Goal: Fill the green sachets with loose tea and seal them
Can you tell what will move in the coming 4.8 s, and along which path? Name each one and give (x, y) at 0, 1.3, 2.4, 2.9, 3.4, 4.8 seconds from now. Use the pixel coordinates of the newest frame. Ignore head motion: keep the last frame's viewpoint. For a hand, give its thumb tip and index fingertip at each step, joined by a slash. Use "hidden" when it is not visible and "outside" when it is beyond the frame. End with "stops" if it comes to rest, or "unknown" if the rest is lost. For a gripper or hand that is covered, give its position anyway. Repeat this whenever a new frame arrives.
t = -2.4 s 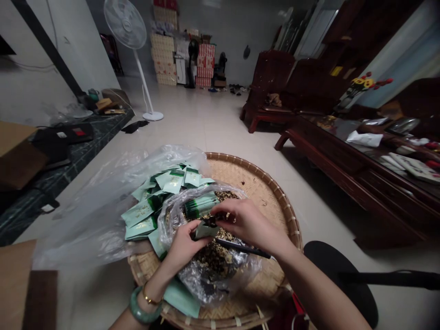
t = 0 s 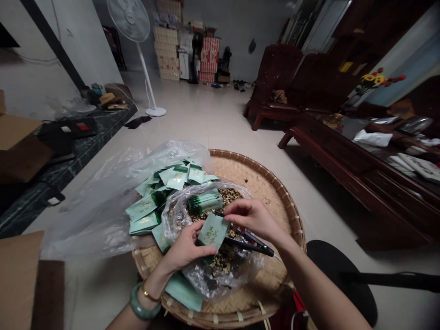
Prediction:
green tea sachet: (213, 232) (207, 233) (213, 237) (212, 240) (211, 231) (218, 241)
black handheld heat sealer: (250, 243) (250, 243) (250, 243) (244, 234) (240, 228) (235, 226)
left hand: (217, 251)/(216, 225) (212, 235)/(215, 227) (220, 242)/(218, 227) (219, 244)/(218, 233) (219, 238)/(216, 226) (224, 249)/(222, 242)
right hand: (225, 215)/(224, 216) (223, 236)/(218, 233) (218, 227)/(223, 218) (218, 229)/(220, 221) (229, 231)/(227, 218) (233, 235)/(224, 224)

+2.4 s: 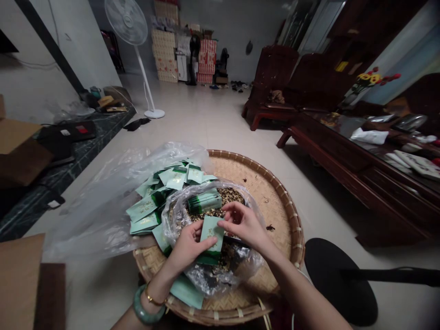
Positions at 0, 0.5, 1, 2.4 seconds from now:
black handheld heat sealer: (237, 243) (238, 233) (238, 226) (232, 223)
left hand: (219, 240)/(217, 225) (218, 242)/(217, 232) (218, 236)/(216, 225) (223, 247)/(221, 240)
right hand: (216, 225)/(221, 216) (217, 228)/(219, 220) (228, 230)/(226, 217) (232, 232)/(223, 223)

